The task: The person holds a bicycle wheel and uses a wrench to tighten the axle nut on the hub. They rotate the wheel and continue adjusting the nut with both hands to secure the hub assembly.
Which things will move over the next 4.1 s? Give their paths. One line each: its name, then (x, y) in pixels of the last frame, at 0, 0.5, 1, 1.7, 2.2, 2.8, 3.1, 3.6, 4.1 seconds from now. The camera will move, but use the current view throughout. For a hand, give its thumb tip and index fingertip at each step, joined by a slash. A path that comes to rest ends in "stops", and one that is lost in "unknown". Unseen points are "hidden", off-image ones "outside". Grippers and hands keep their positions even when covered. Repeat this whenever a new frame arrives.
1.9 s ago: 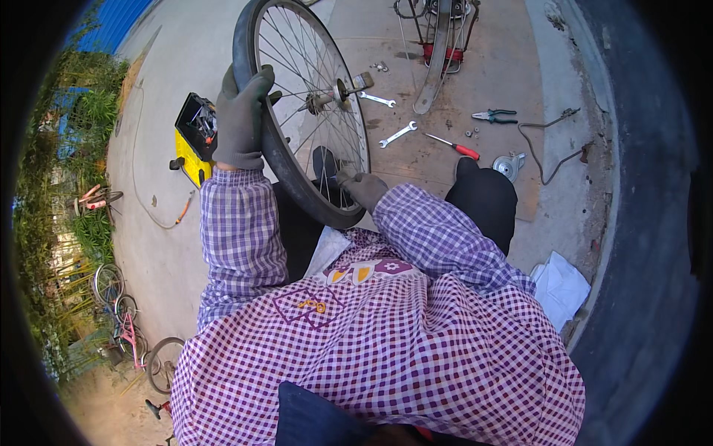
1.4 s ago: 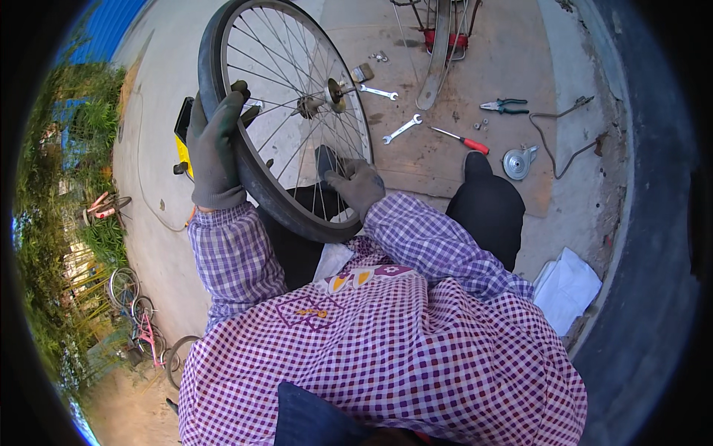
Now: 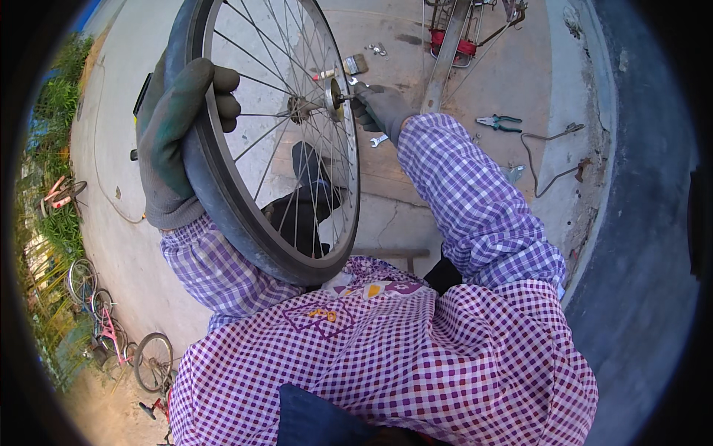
spoked bicycle wheel: (303, 109) (316, 101) (321, 101) (323, 100) (329, 99) (333, 102) (334, 100) (330, 102) (327, 103)
left hand: (191, 68)/(207, 56) (215, 55)/(227, 53) (223, 52)/(234, 51) (222, 49)/(231, 47) (232, 44)/(242, 45) (237, 49)/(247, 46) (238, 47)/(248, 47) (230, 50)/(242, 50) (226, 54)/(239, 52)
right hand: (355, 83)/(353, 103) (359, 81)/(360, 96) (363, 83)/(364, 99) (364, 82)/(365, 96) (369, 82)/(368, 95) (371, 83)/(371, 98) (372, 82)/(372, 96) (367, 85)/(367, 97) (368, 84)/(367, 99)

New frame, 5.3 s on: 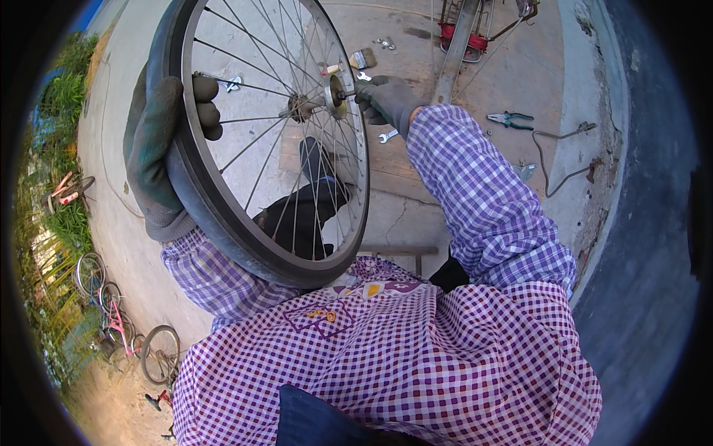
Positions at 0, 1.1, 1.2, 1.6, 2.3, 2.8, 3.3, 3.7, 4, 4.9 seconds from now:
left hand: (158, 80)/(185, 63) (151, 93)/(166, 67) (151, 96)/(164, 69) (157, 91)/(170, 65) (160, 83)/(176, 57) (171, 79)/(184, 56) (170, 73)/(182, 51) (183, 88)/(192, 72) (276, 98)/(283, 109) (290, 114)/(299, 123)
right hand: (355, 85)/(356, 97) (349, 86)/(351, 101) (350, 87)/(352, 102) (352, 93)/(351, 97) (352, 88)/(353, 94) (352, 95)/(353, 98) (349, 78)/(349, 100) (345, 86)/(347, 97) (339, 89)/(342, 99) (345, 96)/(346, 105)

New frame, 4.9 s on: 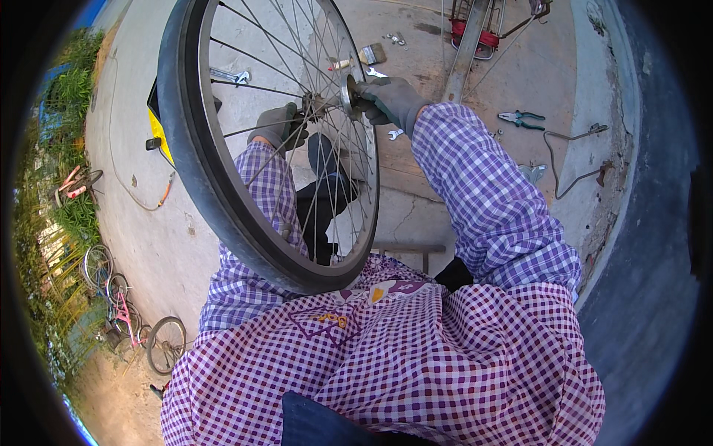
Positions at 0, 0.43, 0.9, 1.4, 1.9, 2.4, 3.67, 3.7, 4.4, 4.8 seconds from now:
right hand: (357, 87)/(357, 97) (360, 83)/(361, 98) (363, 80)/(360, 96) (369, 81)/(370, 97) (374, 90)/(376, 101) (364, 87)/(368, 104) (369, 86)/(372, 102) (369, 86)/(372, 102) (366, 84)/(368, 100) (373, 87)/(378, 102)

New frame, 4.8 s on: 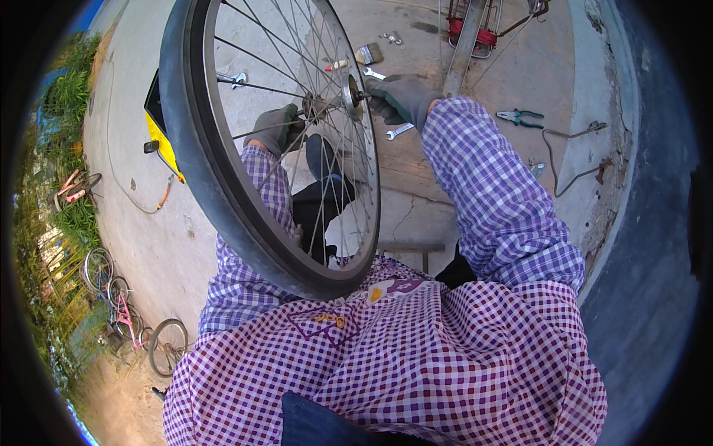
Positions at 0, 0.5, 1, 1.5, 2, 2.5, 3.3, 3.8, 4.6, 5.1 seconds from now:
spoked bicycle wheel: (319, 107) (323, 105) (314, 100) (363, 73) (457, 47) (425, 43) (381, 43) (534, 98) (539, 119) (532, 126)
silver open-ended wrench: (402, 129) (402, 129) (402, 129) (402, 129) (603, 127) (589, 126) (514, 102) (584, 199) stops
larger silver open-ended wrench: (379, 76) (379, 76) (379, 76) (379, 76) (379, 76) (379, 76) (379, 76) (379, 76) (626, 106) (624, 111)
left hand: (293, 104)/(300, 118) (298, 101)/(304, 115) (292, 98)/(299, 108) (325, 67)/(339, 77) (410, 17)/(418, 38) (363, 9)/(379, 36) (320, 15)/(336, 40) (493, 40)/(495, 60) (504, 54)/(501, 82) (502, 75)/(495, 94)
right hand: (366, 84)/(371, 99) (374, 79)/(377, 94) (435, 119)/(436, 128) (478, 107)/(479, 118) (549, 100)/(549, 115) (538, 113)/(545, 121) (498, 104)/(503, 103) (595, 94)/(604, 87) (592, 105)/(599, 100) (591, 100)/(601, 98)

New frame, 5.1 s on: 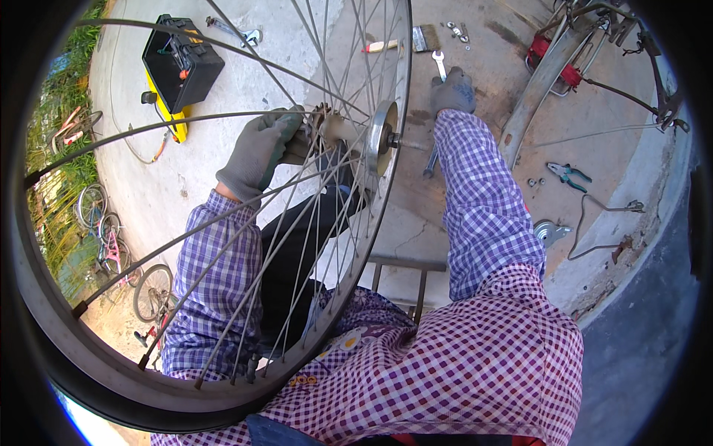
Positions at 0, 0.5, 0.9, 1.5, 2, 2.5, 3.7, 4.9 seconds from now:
spoked bicycle wheel: (338, 129) (335, 138) (269, 146) (213, 202) (221, 211) (218, 221) (200, 223) (207, 214)
larger silver open-ended wrench: (442, 74) (445, 72) (391, 89) (270, 165) (287, 193) (260, 221) (232, 216) (240, 227)
left hand: (297, 111)/(308, 122) (294, 120)/(305, 130) (232, 135)/(243, 142) (196, 202)/(202, 210) (207, 212)/(213, 222) (204, 224)/(210, 230) (186, 223)/(191, 232) (191, 214)/(197, 222)
right hand: (441, 83)/(453, 76) (440, 87)/(450, 79) (375, 75)/(377, 91) (226, 164)/(234, 174) (242, 206)/(245, 201) (236, 236)/(236, 225) (200, 234)/(200, 223) (222, 246)/(209, 231)

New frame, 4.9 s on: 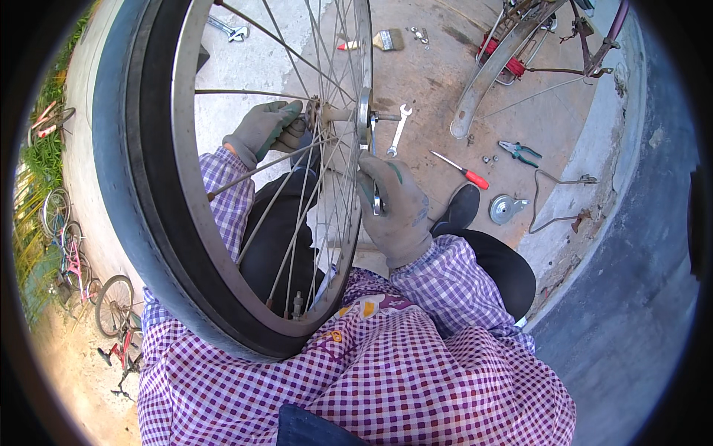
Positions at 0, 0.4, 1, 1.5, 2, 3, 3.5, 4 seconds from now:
spoked bicycle wheel: (329, 115) (333, 115) (335, 119) (337, 121) (340, 120) (352, 121) (355, 122) (365, 141)
larger silver open-ended wrench: (373, 162) (371, 167) (378, 164) (383, 167) (384, 150) (440, 134) (446, 136) (442, 144)
left hand: (299, 102)/(299, 119) (304, 103)/(305, 119) (305, 106)/(307, 122) (310, 108)/(311, 126) (310, 110)/(315, 120) (317, 105)/(320, 120) (298, 73)/(310, 92) (308, 65)/(346, 84)
right hand: (364, 191)/(363, 158) (376, 205)/(364, 170) (367, 199)/(372, 170) (380, 198)/(394, 162) (383, 178)/(389, 155) (422, 127)/(415, 125) (427, 130)/(421, 126) (423, 141)/(420, 135)

